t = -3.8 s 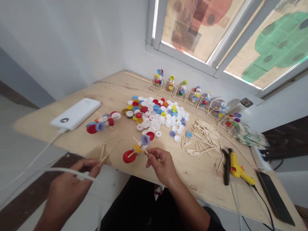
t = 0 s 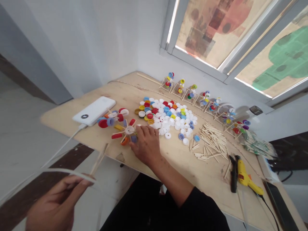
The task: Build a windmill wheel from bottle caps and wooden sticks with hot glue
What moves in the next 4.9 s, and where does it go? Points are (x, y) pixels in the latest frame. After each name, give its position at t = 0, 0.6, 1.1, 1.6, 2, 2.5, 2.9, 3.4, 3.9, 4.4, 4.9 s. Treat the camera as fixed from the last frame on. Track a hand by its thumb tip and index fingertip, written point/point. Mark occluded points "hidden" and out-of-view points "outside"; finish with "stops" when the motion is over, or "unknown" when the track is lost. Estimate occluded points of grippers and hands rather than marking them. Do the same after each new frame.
wooden stick triangle: hidden hidden hidden hidden (154, 157) (156, 156) (150, 155) (184, 164) (170, 157) (158, 151) (154, 150)
right hand: (130, 143)/(134, 128) (134, 131)/(133, 134) (141, 132)/(139, 132) (156, 165)/(149, 167) (171, 169)/(164, 169) (155, 164)/(156, 166) (155, 162)/(154, 167) (191, 172)/(187, 175) (238, 185)/(236, 183) (160, 156)/(159, 164) (154, 156)/(153, 164)

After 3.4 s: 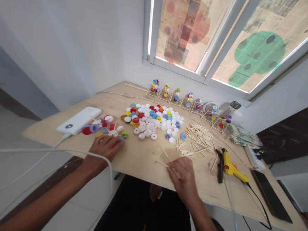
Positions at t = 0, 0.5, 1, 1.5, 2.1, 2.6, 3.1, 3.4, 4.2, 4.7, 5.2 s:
wooden stick triangle: (165, 159) (153, 155) (143, 151) (139, 151) (135, 148) (135, 148) (136, 150) (137, 149) (143, 155) (133, 149) (134, 147)
left hand: (115, 146)/(123, 145) (114, 146)/(122, 145) (111, 149)/(121, 147) (110, 149)/(119, 148) (110, 149)/(119, 149) (112, 151)/(119, 149) (125, 156)/(128, 156) (129, 155)/(136, 155) (137, 162)/(139, 164) (132, 157)/(133, 158) (134, 153)/(135, 154)
right hand: (171, 165)/(167, 169) (210, 168)/(208, 166) (144, 156)/(143, 164) (138, 157)/(138, 165) (130, 154)/(132, 158) (136, 158)/(137, 163) (153, 163)/(149, 166) (153, 163)/(149, 166) stops

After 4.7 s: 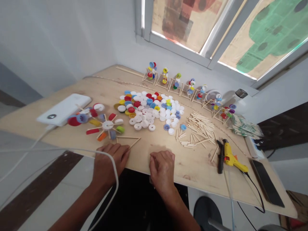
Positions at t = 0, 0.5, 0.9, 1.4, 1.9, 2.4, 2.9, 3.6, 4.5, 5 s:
left hand: (128, 149)/(129, 151) (130, 146)/(132, 147) (135, 165)/(138, 164) (152, 177)/(158, 174) (169, 146)/(170, 145) (168, 135)/(169, 130) (169, 133)/(170, 130) (168, 133)/(171, 132) stops
right hand: (154, 157)/(149, 158) (153, 157)/(149, 159) (161, 159)/(155, 161) (180, 161)/(175, 160) (188, 159)/(184, 158) (189, 160)/(184, 159) (184, 134)/(182, 132) (180, 119)/(179, 119) (179, 117)/(175, 114) (180, 117)/(177, 116)

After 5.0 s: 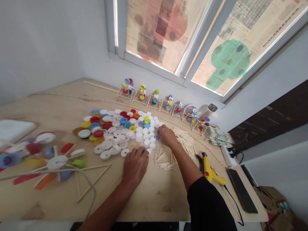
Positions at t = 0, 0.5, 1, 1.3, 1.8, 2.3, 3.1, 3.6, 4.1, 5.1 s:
blue bottle cap: (157, 134) hidden hidden hidden hidden hidden (132, 148) (132, 148) (132, 148) hidden
lime green bottle cap: (147, 119) (147, 119) (147, 119) (147, 119) (147, 119) (147, 119) (147, 119) (147, 119) (147, 118) (133, 145)
yellow bottle cap: hidden hidden hidden hidden hidden hidden hidden hidden (148, 114) (131, 138)
left hand: (145, 156)/(147, 156) (139, 160)/(142, 160) (139, 160)/(143, 159) (139, 161)/(142, 159) (138, 161)/(143, 161) (139, 161)/(142, 161) (138, 161)/(142, 161) (138, 161)/(143, 160) (139, 161)/(143, 161) (139, 161)/(142, 163)
right hand: (159, 135)/(157, 135) (145, 151)/(142, 151) (143, 155)/(140, 153) (147, 133)/(144, 131) (142, 125)/(142, 126) (144, 126)/(146, 128) (143, 127)/(143, 129) (149, 119)/(146, 118) (151, 118)/(148, 117) (135, 141)/(132, 142)

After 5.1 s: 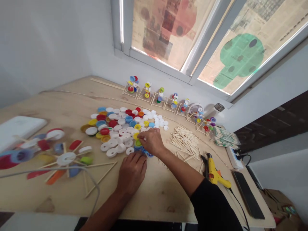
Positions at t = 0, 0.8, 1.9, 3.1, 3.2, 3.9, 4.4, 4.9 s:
yellow bottle cap: (136, 137) (136, 138) (138, 145) stops
red bottle cap: hidden hidden hidden hidden hidden hidden (140, 114) (146, 147)
red bottle cap: hidden hidden hidden hidden hidden hidden (143, 119) (152, 151)
right hand: (140, 139)/(137, 141) (141, 140)/(137, 141) (141, 148)/(139, 150) (133, 113)/(131, 114) (133, 113)/(131, 114) (132, 113)/(130, 116) (145, 117)/(141, 116) (152, 146)/(150, 151)

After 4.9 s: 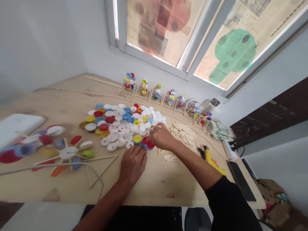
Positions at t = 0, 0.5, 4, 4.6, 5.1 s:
left hand: (144, 154)/(147, 154) (144, 154)/(147, 155) (152, 169)/(153, 167) stops
right hand: (151, 140)/(149, 144) (155, 142)/(154, 144) outside/(214, 224) (215, 170)/(212, 159) (216, 163)/(213, 160)

